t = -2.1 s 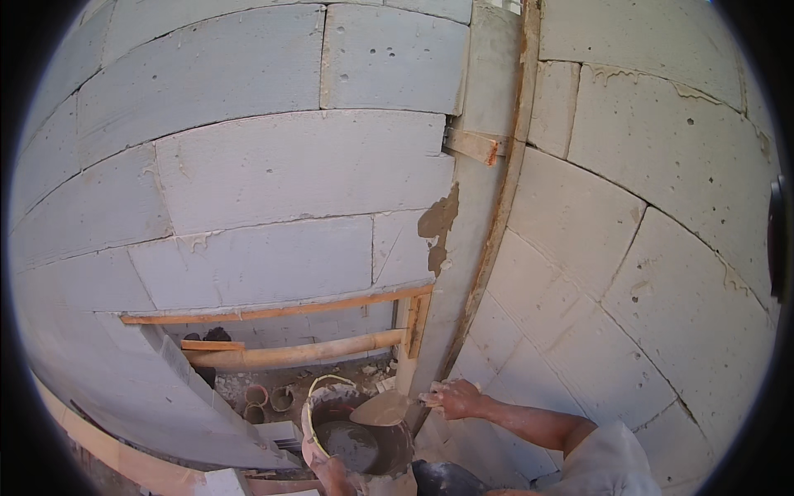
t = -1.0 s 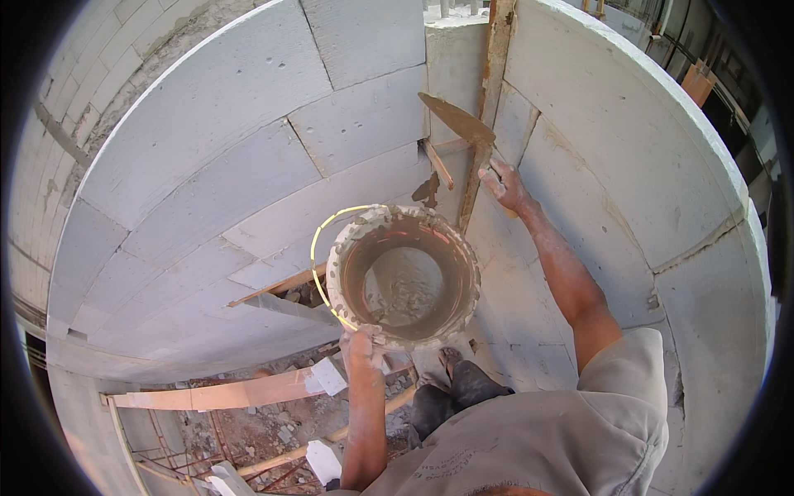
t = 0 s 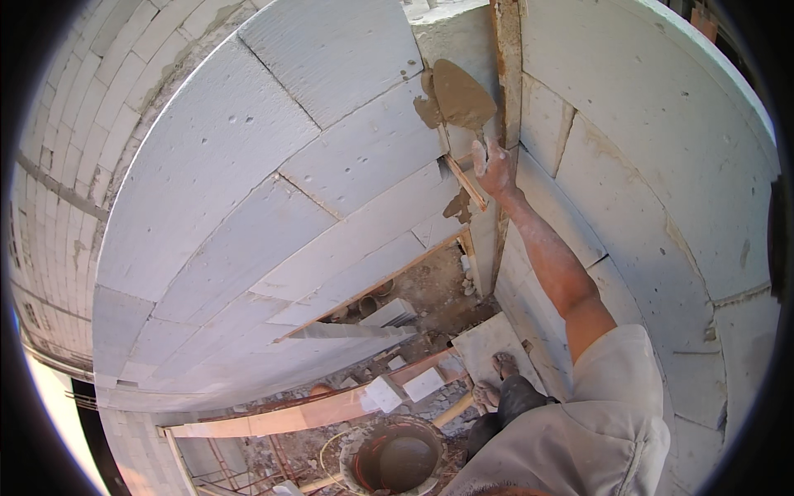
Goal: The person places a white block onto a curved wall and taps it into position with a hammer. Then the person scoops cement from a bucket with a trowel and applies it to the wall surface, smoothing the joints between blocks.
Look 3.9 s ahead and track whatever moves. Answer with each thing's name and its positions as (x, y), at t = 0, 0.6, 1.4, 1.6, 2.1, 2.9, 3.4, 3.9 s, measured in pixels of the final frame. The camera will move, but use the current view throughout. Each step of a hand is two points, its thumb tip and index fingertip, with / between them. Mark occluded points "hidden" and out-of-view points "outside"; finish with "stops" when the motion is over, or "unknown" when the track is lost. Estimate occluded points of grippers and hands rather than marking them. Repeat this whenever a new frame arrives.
cement bucket with yellow handle: hidden (426, 376) (446, 307) (434, 339) (387, 434) (415, 414) (423, 423) (426, 429)
trowel with wooden handle: (468, 109) (486, 234) (479, 144) (451, 90) (467, 77) (439, 133) (453, 132) (463, 138)
right hand: (473, 145)/(480, 146) (510, 276)/(511, 263) (503, 205)/(510, 197) (469, 125)/(476, 128) (472, 124)/(479, 124) (468, 155)/(473, 148) (470, 167)/(477, 161) (481, 166)/(488, 160)

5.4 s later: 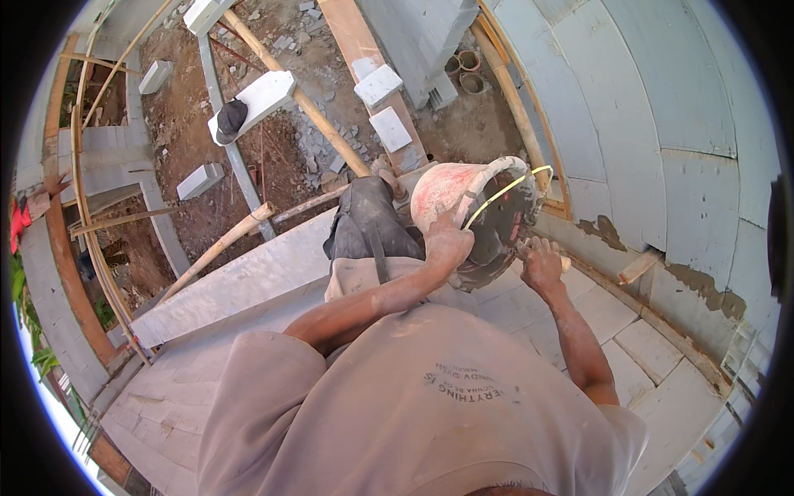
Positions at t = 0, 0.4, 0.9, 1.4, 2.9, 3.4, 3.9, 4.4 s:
cement bucket with yellow handle: (474, 218) (467, 180) (434, 115) (354, 57) outside outside outside outside
trowel with wooden handle: (511, 238) (527, 183) (468, 130) (384, 78) outside outside outside outside
left hand: (464, 235)/(452, 215) (458, 197)/(446, 183) (416, 144)/(400, 136) (339, 90)/(324, 84) outside outside outside outside
right hand: (529, 261)/(522, 248) (552, 206)/(546, 196) (520, 139)/(503, 125) (445, 74)/(424, 62) outside outside outside unknown

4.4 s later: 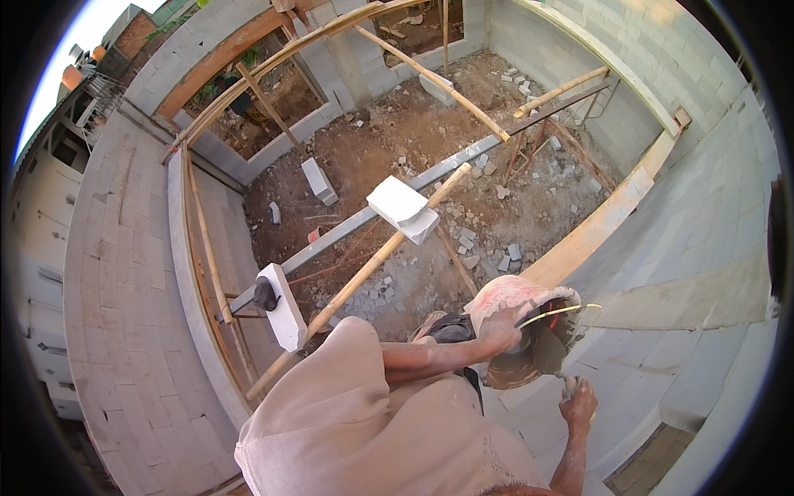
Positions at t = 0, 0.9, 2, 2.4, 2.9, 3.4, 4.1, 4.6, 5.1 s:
cement bucket with yellow handle: (524, 330) (616, 298) (655, 285) (654, 290) (647, 316) (637, 310) (641, 296) (654, 289) (651, 288)
trowel with wooden handle: (552, 361) (582, 334) (713, 370) (716, 340) (734, 351) (717, 355) (698, 374) (690, 331) (688, 339)
left hand: (512, 333)/(519, 308) (601, 291)/(602, 280) (648, 257)/(648, 256) (646, 266)/(647, 264) (642, 292)/(639, 286) (637, 287)/(636, 285) (648, 267)/(647, 274) (660, 259)/(661, 268) (653, 256)/(655, 263)
right hand: (567, 394)/(579, 380) (588, 357)/(593, 357) (708, 358)/(696, 357) (706, 315)/(703, 326) (721, 330)/(713, 334) (717, 327)/(708, 325) (713, 335)/(702, 328) (692, 321)/(684, 320) (693, 322)/(682, 324)

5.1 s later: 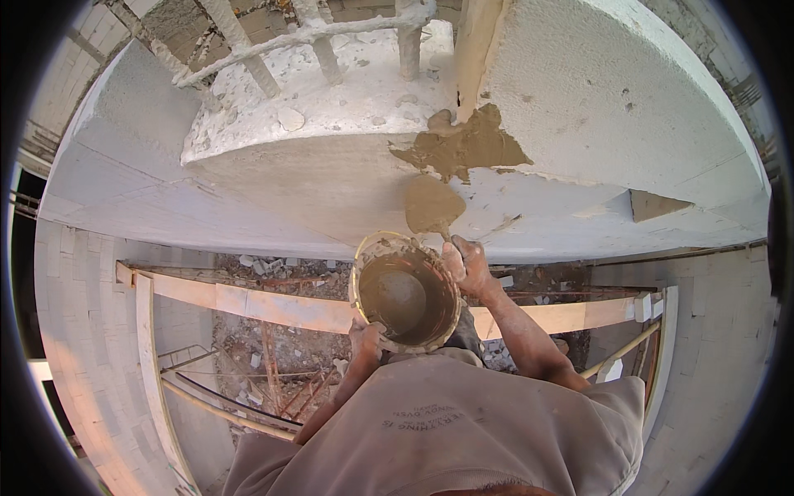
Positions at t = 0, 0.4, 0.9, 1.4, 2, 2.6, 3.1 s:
cement bucket with yellow handle: (404, 294) (398, 310) (400, 315) (410, 330) (393, 364) (337, 357) (308, 325)
trowel with wooden handle: (435, 212) (427, 193) (477, 168) (444, 240) (393, 343) (334, 347) (298, 320)
left hand: (382, 329)/(375, 313) (387, 353)/(385, 345) (408, 356)/(391, 348) (423, 346)/(399, 348) (410, 369)/(393, 380) (399, 355)/(386, 372) (503, 375)/(507, 366)
right hand: (443, 248)/(452, 256) (426, 228)/(423, 236) (470, 237)/(473, 231) (482, 274)/(479, 256) (364, 334)/(357, 315) (300, 332)/(306, 337) (294, 309)/(302, 310)

